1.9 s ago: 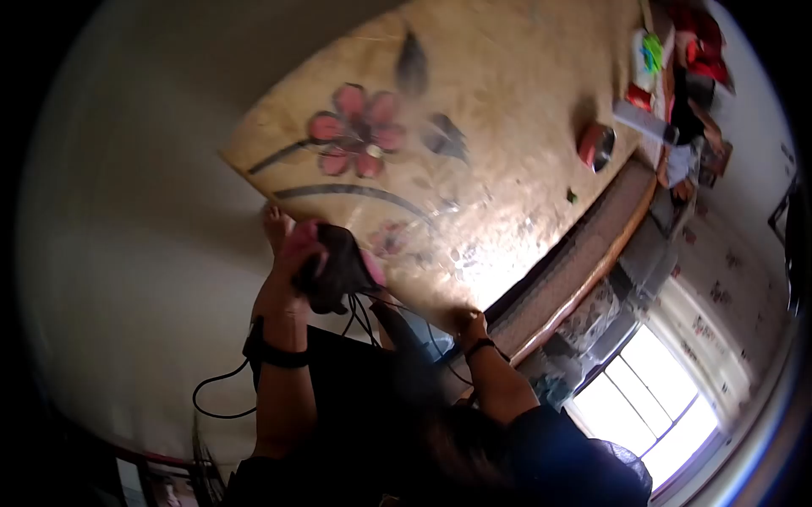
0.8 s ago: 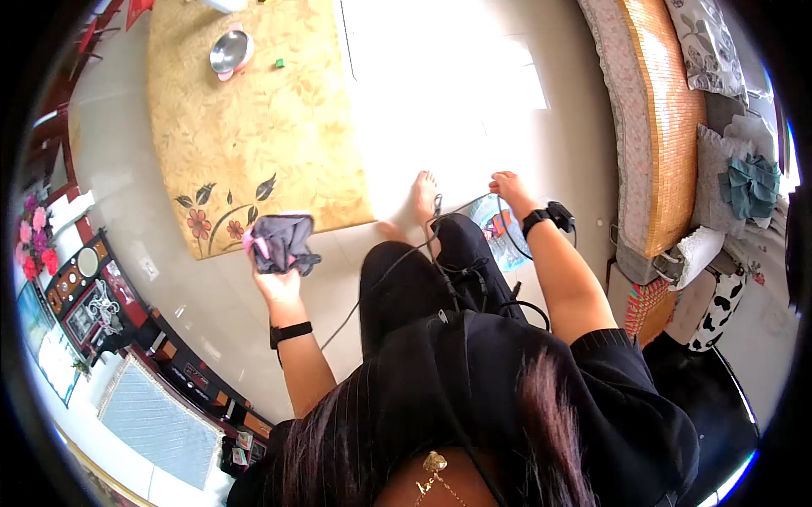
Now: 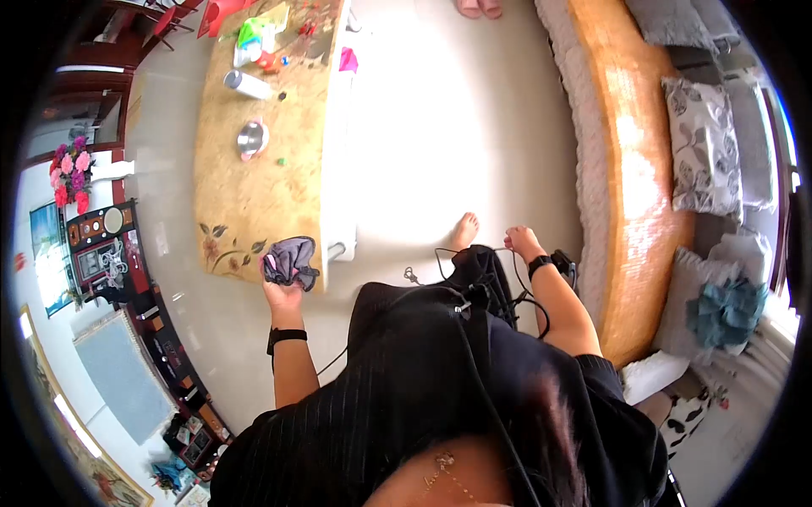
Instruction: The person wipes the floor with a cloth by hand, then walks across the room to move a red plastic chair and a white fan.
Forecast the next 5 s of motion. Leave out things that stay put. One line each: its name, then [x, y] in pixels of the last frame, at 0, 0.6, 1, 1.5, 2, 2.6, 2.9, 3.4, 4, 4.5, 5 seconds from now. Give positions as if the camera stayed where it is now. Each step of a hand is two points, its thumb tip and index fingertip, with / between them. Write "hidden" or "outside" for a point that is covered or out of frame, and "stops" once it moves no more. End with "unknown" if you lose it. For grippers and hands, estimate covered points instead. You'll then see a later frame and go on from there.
grey and pink cloth: [289, 262] [370, 89] [363, 8] outside outside outside outside [348, 4] [341, 5] [337, 3] [329, 5]
floral-top coffee table: [269, 120] [269, 120] [269, 120] [269, 120] [269, 120] [286, 35] [280, 32] [294, 44] [308, 37] [315, 41] [314, 47]
left hand: [260, 258]/[274, 248] [336, 90]/[350, 83] [330, 13]/[339, 6] outside outside [364, 3]/[358, 2] [339, 2]/[335, 2] [345, 6]/[341, 10] [340, 6]/[336, 9] [334, 5]/[332, 7] [327, 5]/[327, 9]
right hand: [506, 232]/[504, 236] [595, 83]/[592, 89] outside outside outside outside outside/[304, 2] [299, 3]/[311, 6] [293, 3]/[300, 7] [289, 4]/[296, 6] [285, 6]/[290, 7]

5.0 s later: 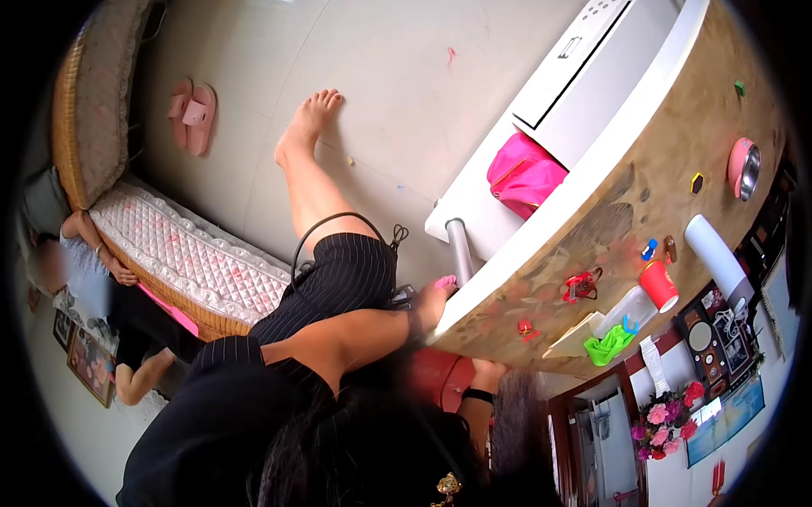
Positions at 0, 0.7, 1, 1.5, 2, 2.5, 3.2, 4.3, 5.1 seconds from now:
grey and pink cloth: [445, 284] [433, 286] [405, 252] [218, 94] [109, 52] hidden hidden [388, 28] [379, 161]
floral-top coffee table: [653, 209] [655, 200] [581, 72] stops
left hand: [452, 287]/[452, 279] [438, 267]/[431, 258] [421, 229]/[419, 217] [222, 36]/[245, 39] unknown
right hand: [508, 340]/[506, 332] [501, 345]/[500, 345] [417, 345]/[406, 343] [276, 222]/[276, 198] [182, 256]/[215, 248] unknown

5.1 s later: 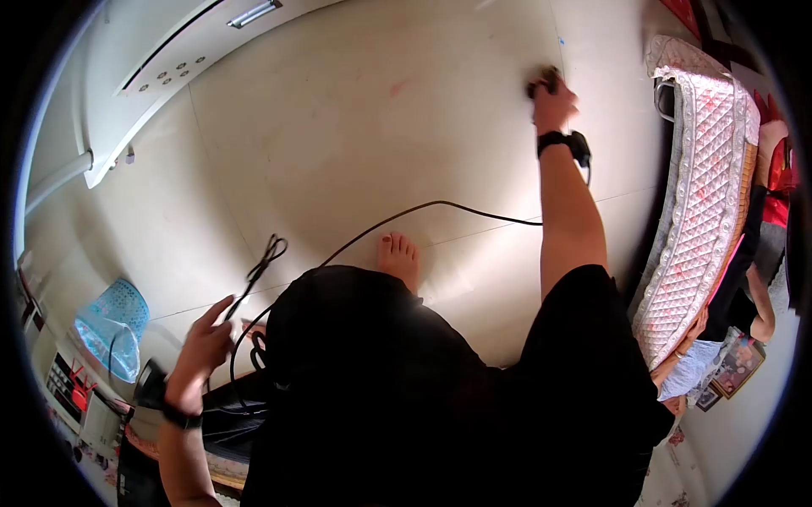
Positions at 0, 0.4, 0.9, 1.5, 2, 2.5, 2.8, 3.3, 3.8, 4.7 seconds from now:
grey and pink cloth: [544, 84] [349, 111] [540, 22] [484, 3] [261, 105] [590, 160] [531, 4] [318, 41] [564, 132] [274, 85]
left hand: [230, 323]/[234, 302] [209, 463]/[206, 450] [142, 334]/[143, 324] [204, 274]/[202, 260] [216, 260]/[211, 243] [212, 267]/[209, 253] [216, 271]/[212, 259] [227, 245]/[222, 229] [214, 268]/[208, 254] [141, 247]/[141, 237]
right hand: [540, 83]/[552, 75] [360, 120]/[350, 95] [525, 28]/[529, 22] [488, 2]/outside [277, 108]/[264, 92] [588, 138]/[587, 132] [519, 9]/[523, 9] [326, 78]/[316, 61] [559, 131]/[572, 119] [295, 108]/[282, 80]

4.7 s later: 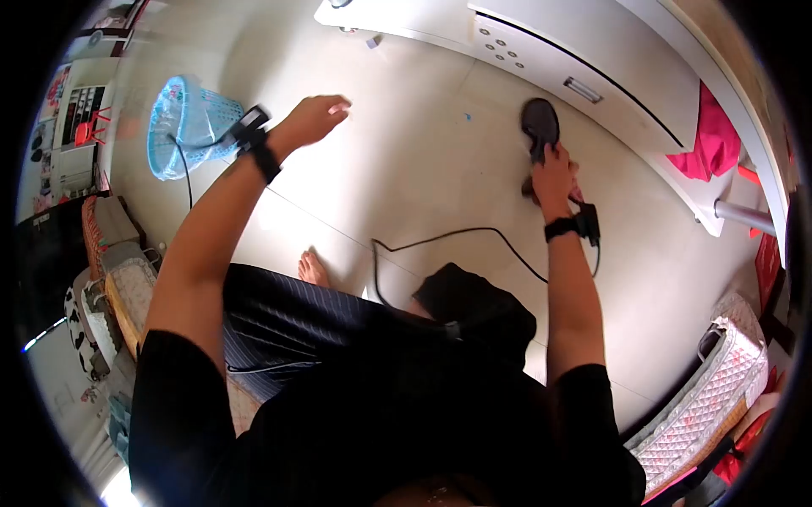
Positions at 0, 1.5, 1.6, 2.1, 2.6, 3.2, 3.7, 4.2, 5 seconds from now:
grey and pink cloth: [542, 137] [533, 134] [532, 131] [456, 74] [391, 74] [337, 51] [304, 38] [346, 64] [359, 23]
left hand: [345, 111]/[348, 104] outside outside [291, 158]/[273, 118] [284, 153]/[271, 116] [271, 142]/[269, 118] [285, 154]/[273, 116] stops
right hand: [539, 165]/[550, 141] [531, 168]/[538, 138] [535, 161]/[545, 132] [455, 81]/[465, 62] [385, 71]/[399, 54] [333, 61]/[325, 48] [311, 53]/[300, 41] [351, 66]/[349, 51] [360, 2]/outside

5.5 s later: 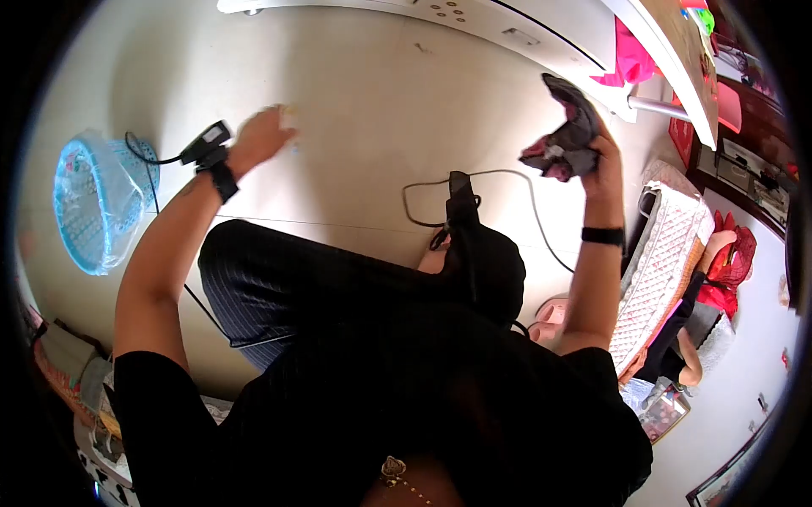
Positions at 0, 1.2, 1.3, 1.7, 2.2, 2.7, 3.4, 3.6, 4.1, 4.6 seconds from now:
grey and pink cloth: [565, 133] [392, 106] [413, 111] [405, 122] [446, 125] [524, 143] [387, 105] [468, 137] [419, 93] [453, 51]
left hand: [292, 137]/[283, 113] [362, 280]/[350, 283] [357, 277]/[347, 279] [350, 262]/[340, 256] [358, 260]/[347, 250] [353, 264]/[344, 258] [353, 256]/[343, 252] stops
right hand: [592, 142]/[582, 102] [403, 129]/[403, 107] [427, 126]/[427, 104] [425, 132]/[422, 118] [466, 137]/[463, 120] [510, 142]/[532, 141] [410, 117]/[400, 90] [461, 153]/[471, 123] [435, 109]/[438, 85] [451, 50]/[460, 37]

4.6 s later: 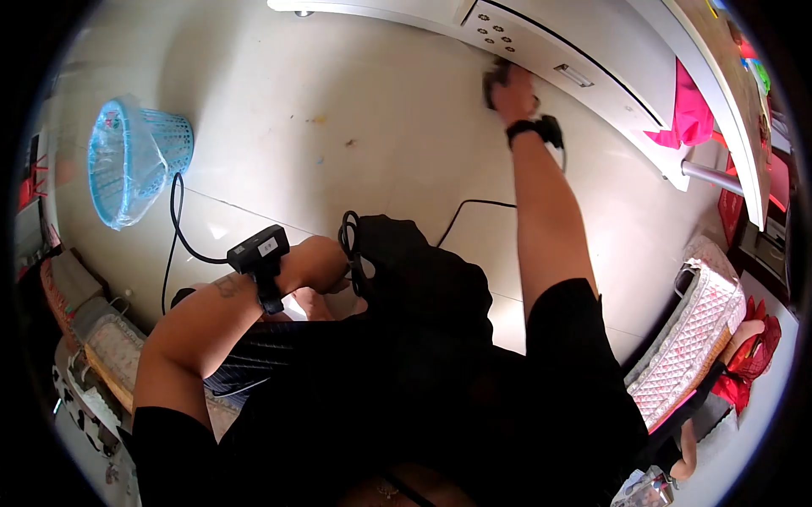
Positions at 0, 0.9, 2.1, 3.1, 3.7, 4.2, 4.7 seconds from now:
grey and pink cloth: [501, 84] [405, 138] [434, 135] [435, 134] [434, 131] [357, 118] [327, 125]
left hand: [342, 280]/[335, 273] [342, 244]/[345, 228] [272, 125]/[275, 123] [312, 163]/[312, 153] [199, 120]/[198, 117] [121, 141]/[118, 143] [287, 107]/[289, 100]
right hand: [499, 83]/[511, 70] [405, 170]/[399, 138] [439, 150]/[437, 123] [440, 146]/[438, 121] [431, 138]/[436, 116] [359, 114]/[355, 102] [326, 114]/[316, 107]

